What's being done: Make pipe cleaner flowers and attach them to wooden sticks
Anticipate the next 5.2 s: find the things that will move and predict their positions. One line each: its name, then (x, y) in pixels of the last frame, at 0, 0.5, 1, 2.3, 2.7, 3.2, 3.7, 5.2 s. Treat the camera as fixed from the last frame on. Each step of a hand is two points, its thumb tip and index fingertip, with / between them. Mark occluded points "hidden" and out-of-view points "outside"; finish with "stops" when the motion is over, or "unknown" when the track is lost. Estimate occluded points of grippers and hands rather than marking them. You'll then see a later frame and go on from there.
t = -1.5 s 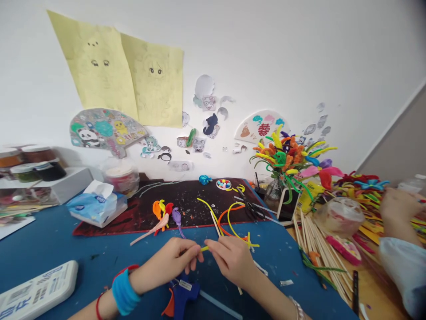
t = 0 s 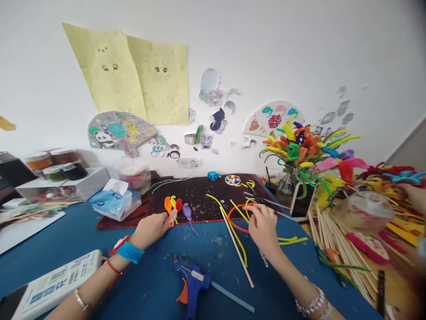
pale pink pipe cleaner petal: (172, 216) (173, 208) (184, 211) (173, 211) (166, 207) (177, 218) (180, 184) (135, 207)
wooden stick: (238, 248) (236, 247) (222, 225) (203, 235) (202, 237) (209, 245) (221, 214) (195, 215)
wooden stick: (236, 249) (235, 248) (221, 226) (202, 236) (201, 239) (208, 246) (220, 216) (194, 217)
left hand: (175, 219)/(165, 227) (177, 210)/(165, 223) (190, 217)/(192, 227) (191, 215)/(192, 219) (185, 211)/(186, 222) (197, 224)/(200, 226) (216, 195)/(220, 199) (164, 199)/(172, 186)
right hand: (256, 218)/(245, 210) (229, 238)/(235, 241) (233, 231)/(233, 237) (219, 249)/(208, 246) (218, 247)/(207, 248) (216, 255)/(205, 242) (228, 208)/(216, 202) (218, 195)/(215, 204)

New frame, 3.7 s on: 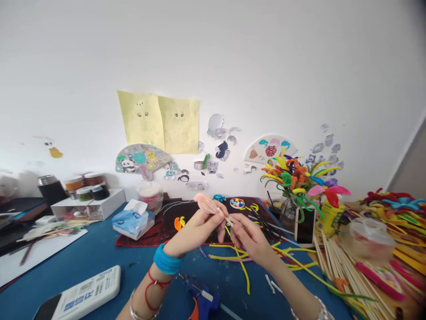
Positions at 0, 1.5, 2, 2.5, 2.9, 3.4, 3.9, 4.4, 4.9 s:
pale pink pipe cleaner petal: (207, 204) (194, 210) (202, 192) (196, 192) (202, 193) (200, 196) (196, 212) (181, 194) (191, 199)
wooden stick: (230, 223) (219, 214) (222, 204) (217, 209) (229, 224) (232, 240) (233, 249) (217, 222) (222, 236)
wooden stick: (229, 224) (218, 215) (221, 205) (216, 210) (228, 225) (231, 241) (232, 250) (216, 223) (220, 237)
left hand: (225, 213)/(228, 216) (197, 213)/(199, 206) (212, 202)/(215, 202) (205, 197)/(208, 199) (212, 207)/(213, 210) (208, 211)/(214, 223) (207, 228)/(212, 219) (198, 203)/(203, 207) (210, 207)/(208, 209)
right hand: (234, 224)/(224, 220) (226, 213)/(224, 221) (228, 200)/(222, 208) (222, 206)/(216, 212) (225, 209)/(221, 222) (221, 215)/(219, 228) (222, 224)/(220, 242) (220, 223)/(217, 234) (219, 213)/(214, 220)

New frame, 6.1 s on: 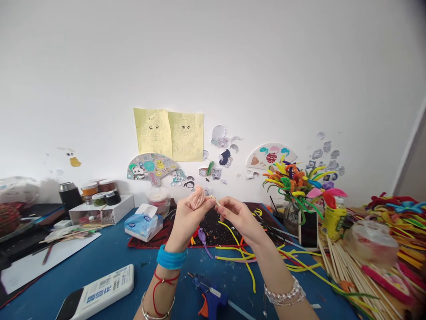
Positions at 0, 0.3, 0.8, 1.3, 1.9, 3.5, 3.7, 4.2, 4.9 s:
pale pink pipe cleaner petal: (196, 198) (196, 199) (198, 198) (194, 196) (174, 195) (177, 197) (179, 194) (209, 244) (193, 198)
wooden stick: (224, 216) (220, 208) (217, 206) (224, 226) (242, 201) (319, 188) (329, 183) (301, 184) (304, 184)
wooden stick: (222, 217) (218, 208) (215, 205) (224, 209) (224, 215) (202, 273) (202, 273) (199, 281) (227, 243)
left hand: (214, 200)/(211, 207) (212, 200)/(209, 207) (211, 199)/(206, 208) (208, 195)/(206, 199) (192, 189)/(190, 194) (190, 195)/(190, 197) (195, 196)/(196, 202) (206, 256)/(203, 247) (206, 203)/(210, 208)
right hand: (218, 207)/(220, 210) (218, 207)/(218, 210) (219, 205)/(215, 207) (236, 193)/(231, 196) (261, 186)/(259, 189) (312, 197)/(316, 193) (322, 198)/(327, 195) (294, 193)/(295, 191) (306, 204)/(292, 209)

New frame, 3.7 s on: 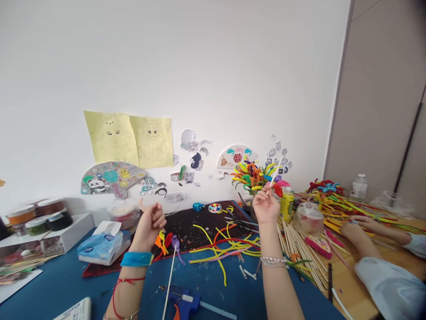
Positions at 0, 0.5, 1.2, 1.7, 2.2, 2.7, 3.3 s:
pale pink pipe cleaner petal: (142, 205) (181, 251) (158, 207) (135, 207) (136, 213) (132, 210) (136, 216)
wooden stick: (273, 178) (255, 181) (249, 182) (170, 211) (168, 207) (168, 212) (174, 230)
wooden stick: (169, 284) (166, 293) (186, 248) (168, 213) (178, 209) (174, 208) (174, 212)
left hand: (161, 205)/(162, 212) (178, 265)/(174, 256) (172, 210)/(178, 215) (151, 200)/(158, 196) (152, 206)/(158, 203) (150, 203)/(153, 204) (155, 212)/(153, 215)
right hand: (269, 191)/(272, 188) (250, 190)/(251, 188) (250, 199)/(242, 205) (191, 215)/(190, 225) (188, 212)/(189, 222) (187, 217)/(191, 230) (191, 218)/(191, 211)

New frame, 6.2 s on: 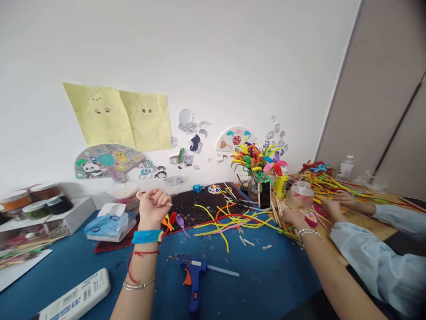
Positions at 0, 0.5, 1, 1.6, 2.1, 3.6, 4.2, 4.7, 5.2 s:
pale pink pipe cleaner petal: (140, 195) (140, 194) (180, 178) (195, 177) (210, 186) (213, 187) (214, 191) (197, 178) (180, 174)
wooden stick: hidden hidden hidden (198, 191) (214, 197) (199, 201) (207, 207) (208, 189) (194, 179)
left hand: (159, 189)/(152, 196) (159, 188)/(154, 194) (184, 189)/(189, 185) (194, 186)/(195, 199) (207, 197)/(205, 208) (209, 195)/(207, 194) (211, 202)/(211, 205) (199, 188)/(201, 188) (185, 182)/(187, 181)

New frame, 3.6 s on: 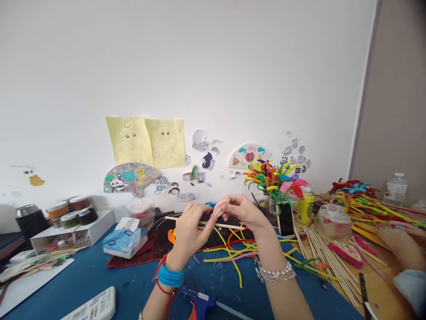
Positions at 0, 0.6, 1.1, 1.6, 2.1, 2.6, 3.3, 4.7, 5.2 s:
pale pink pipe cleaner petal: (220, 208) (221, 212) (205, 198) (188, 193) (172, 196) (171, 194) (170, 198) (167, 212) (170, 219)
wooden stick: (205, 223) (213, 230) (214, 210) (201, 200) (200, 216) (200, 221) (202, 230) (203, 239) (206, 246)
left hand: (215, 217)/(214, 215) (217, 225)/(218, 228) (205, 208)/(208, 209) (192, 202)/(195, 201) (186, 200)/(188, 200) (183, 200)/(187, 200) (186, 204)/(185, 205) (183, 215)/(187, 216) (188, 223)/(191, 225)
right hand: (222, 206)/(219, 212) (221, 207)/(218, 218) (216, 204)/(209, 200) (199, 207)/(196, 205) (198, 214)/(195, 216) (194, 217)/(192, 208) (194, 215)/(196, 217) (196, 226)/(196, 226) (193, 227)/(192, 236)

